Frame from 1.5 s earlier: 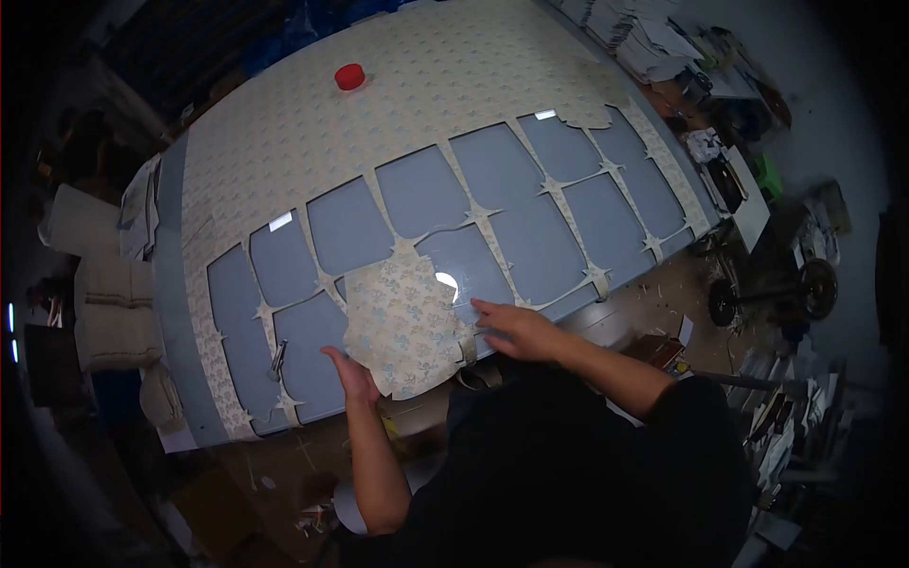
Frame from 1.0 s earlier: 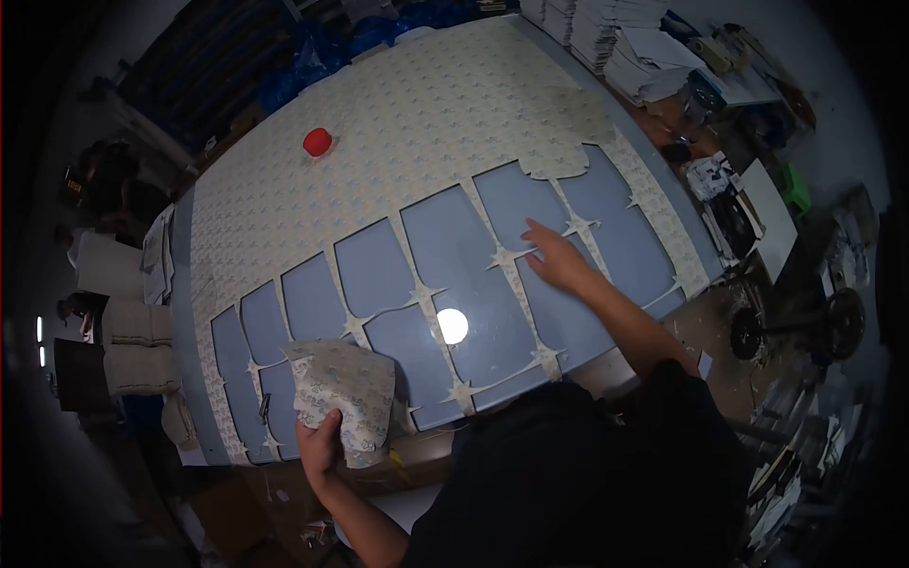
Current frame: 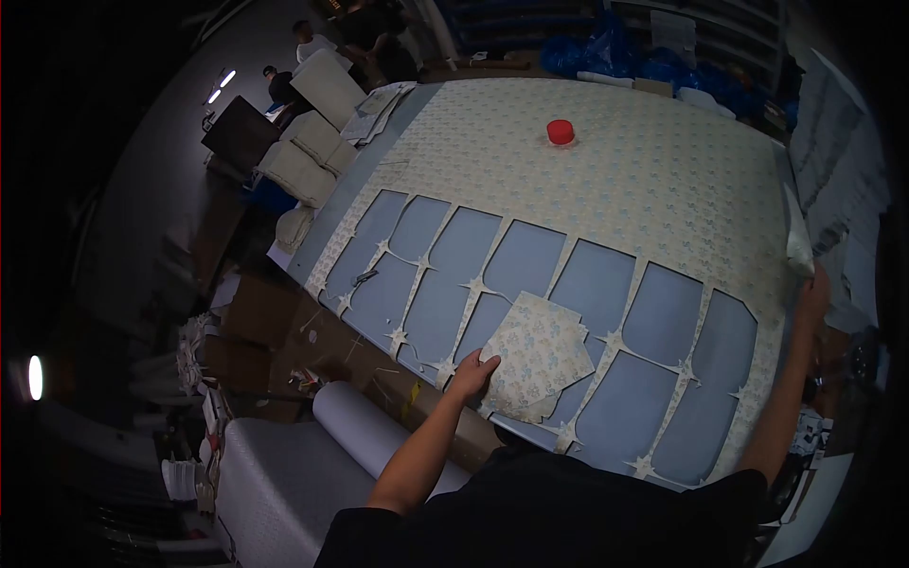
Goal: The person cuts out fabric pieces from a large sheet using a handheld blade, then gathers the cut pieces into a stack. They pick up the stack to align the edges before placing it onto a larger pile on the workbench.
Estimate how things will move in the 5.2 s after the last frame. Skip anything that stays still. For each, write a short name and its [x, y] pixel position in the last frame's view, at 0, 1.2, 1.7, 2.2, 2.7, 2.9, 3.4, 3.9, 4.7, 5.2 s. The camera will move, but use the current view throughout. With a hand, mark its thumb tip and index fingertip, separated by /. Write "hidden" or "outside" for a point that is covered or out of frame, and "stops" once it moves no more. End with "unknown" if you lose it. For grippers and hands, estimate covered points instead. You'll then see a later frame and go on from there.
stack of cut patterned fabric pieces: [537, 356] [535, 356] [536, 356] [538, 358] [527, 368] [531, 368] [529, 370] [529, 374] [525, 376] [510, 364]
cut patterned fabric piece: [797, 227] [757, 274] [765, 277] [682, 266] [540, 356] [540, 359] [537, 365] hidden hidden hidden
left hand: [498, 357]/[499, 352] [497, 355]/[498, 344] [496, 353]/[497, 345] [497, 360]/[500, 345] [494, 353]/[497, 342] [502, 364]/[495, 342] [505, 352]/[497, 339] [525, 356]/[516, 334] [518, 362]/[530, 342] [509, 345]/[519, 319]
right hand: [809, 283]/[813, 261] [764, 318]/[766, 303] [770, 307]/[773, 300] [692, 325]/[696, 291] [567, 348]/[583, 323] [565, 352]/[584, 329] [559, 369]/[585, 349] [562, 381]/[587, 360] [568, 350]/[588, 329] [542, 364]/[554, 344]

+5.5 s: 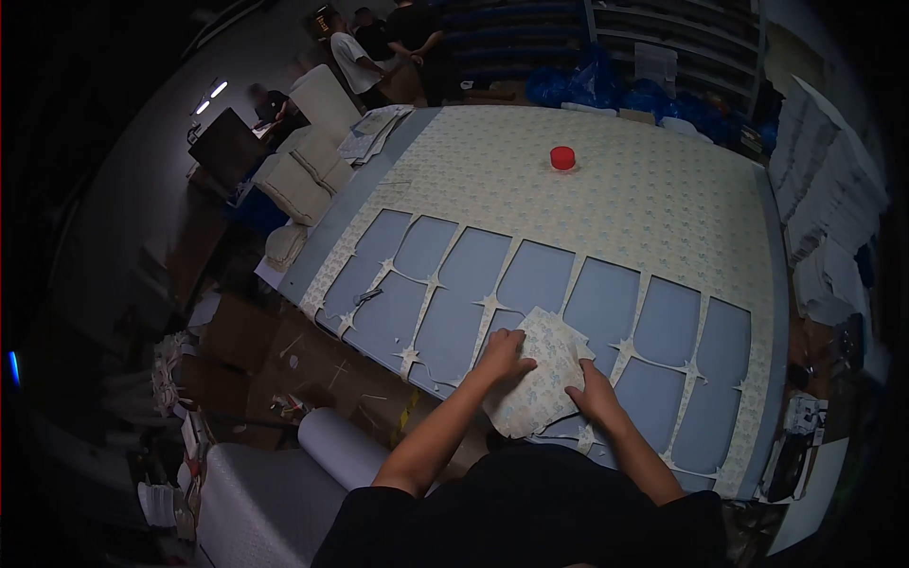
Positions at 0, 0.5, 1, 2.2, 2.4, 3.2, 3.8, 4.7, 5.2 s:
left hand: [531, 366]/[521, 335] [522, 389]/[503, 369] [521, 376]/[510, 355] [528, 346]/[511, 331] [530, 344]/[511, 330] [553, 368]/[550, 348] [501, 387]/[501, 372] [501, 366]/[494, 354] [515, 373]/[508, 360]
right hand: [568, 389]/[577, 364] [564, 398]/[568, 372] [570, 384]/[575, 358] [598, 358]/[598, 346] [593, 363]/[594, 351] [570, 376]/[575, 353] [572, 377]/[572, 369] [566, 375]/[571, 355] [574, 371]/[580, 357]

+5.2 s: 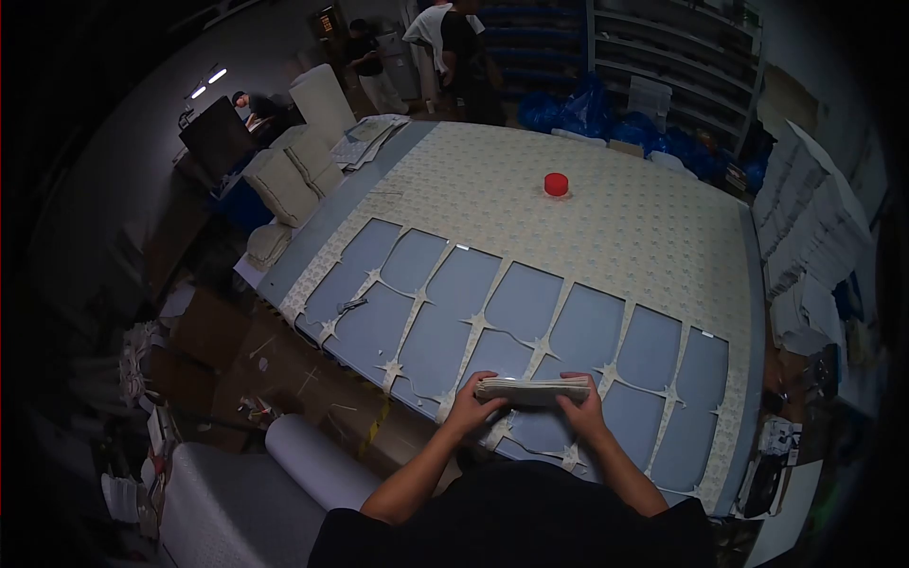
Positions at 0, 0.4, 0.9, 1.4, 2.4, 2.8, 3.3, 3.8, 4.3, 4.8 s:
stack of cut patterned fabric pieces: [533, 389] [537, 378] [538, 389] [531, 396] [434, 452] [364, 441] [312, 396] [269, 341] [262, 292] [224, 216]
left hand: [503, 392]/[497, 379] [507, 392]/[501, 379] [505, 409]/[505, 391] [502, 413]/[500, 399] [412, 468]/[409, 460] [335, 449]/[340, 441] [285, 410]/[292, 397] [246, 348]/[254, 342] [237, 296]/[246, 292] [207, 233]/[209, 226]
right hand: [562, 392]/[568, 378] [558, 398]/[565, 384] [564, 400]/[568, 388] [554, 410]/[554, 399] [468, 459]/[462, 447] [380, 447]/[378, 439] [315, 392]/[317, 387] [268, 327]/[270, 325] [289, 294]/[297, 288] [301, 304]/[304, 295]

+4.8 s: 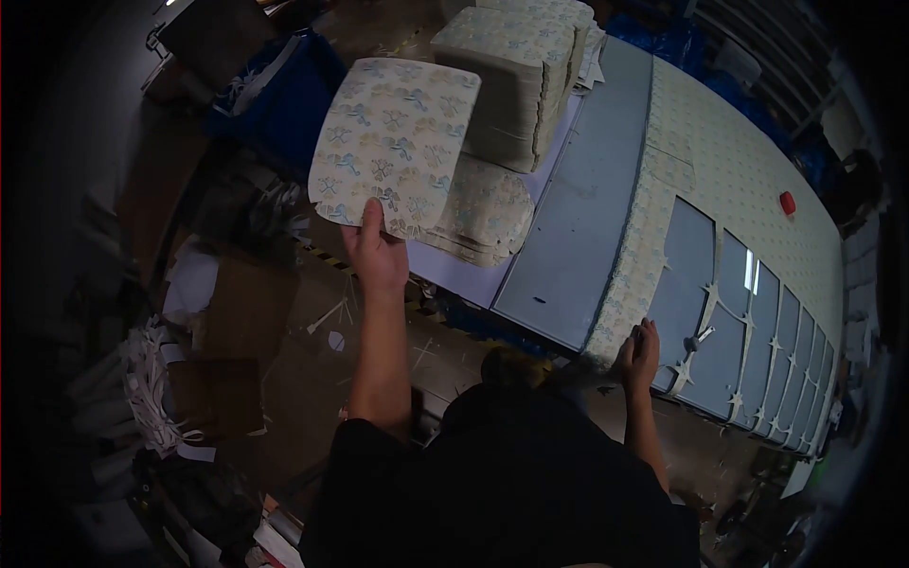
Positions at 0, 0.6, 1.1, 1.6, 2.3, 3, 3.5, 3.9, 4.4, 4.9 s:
stack of cut patterned fabric pieces: [395, 146] [455, 206] [470, 199] stops
left hand: [380, 205]/[366, 180] [490, 203]/[497, 202] [563, 243]/[570, 242] [568, 281]/[567, 277] [558, 279]/[559, 277] [630, 319]/[627, 310] [726, 399]/[729, 388] [726, 390]/[727, 386] [711, 413]/[698, 410] [752, 431]/[754, 420]
right hand: [633, 342]/[640, 329] [634, 341]/[637, 332] [635, 343]/[638, 333] [635, 343]/[639, 334] [601, 404]/[612, 388] [637, 483]/[640, 474] [665, 484]/[667, 477] [710, 471]/[712, 465] [779, 411]/[783, 404] [793, 428]/[791, 429]

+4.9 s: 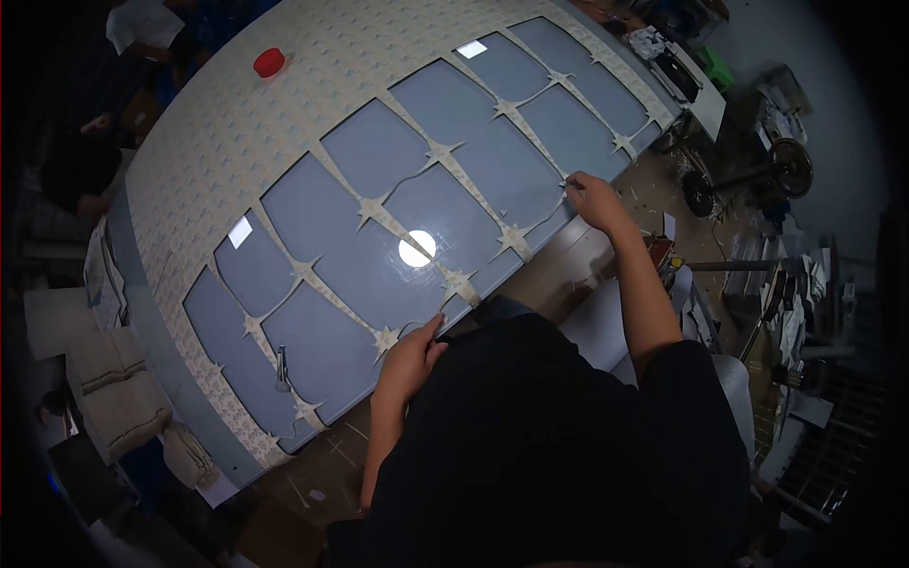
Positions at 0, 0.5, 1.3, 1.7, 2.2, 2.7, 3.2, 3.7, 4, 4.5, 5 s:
metal utility knife: [281, 366] [281, 366] [281, 366] [281, 366] [282, 366] [282, 364] [389, 260] [492, 119] [422, 106] [411, 100] [419, 89]
large patterned fabric sheet with cutouts: [341, 114] [341, 114] [341, 114] [341, 114] [341, 114] [341, 114] [341, 114] [341, 114] [336, 116] [332, 109] [301, 116]
left hand: [443, 345]/[439, 321] [461, 338]/[454, 330] [435, 340]/[432, 340] [399, 347]/[390, 360] [283, 383]/[268, 390] [291, 379]/[275, 379] [377, 301]/[361, 282] [294, 238]/[276, 236] [266, 211]/[277, 217] [249, 239]/[264, 240] [259, 246]/[263, 245]
right hand: [564, 191]/[568, 188] [544, 188]/[547, 186] [507, 215]/[509, 209] [537, 235]/[549, 238] [471, 298]/[489, 293] [442, 317]/[462, 311] [358, 280]/[346, 278] [467, 112]/[462, 125] [405, 104]/[397, 122] [396, 103]/[396, 119] [401, 102]/[413, 112]

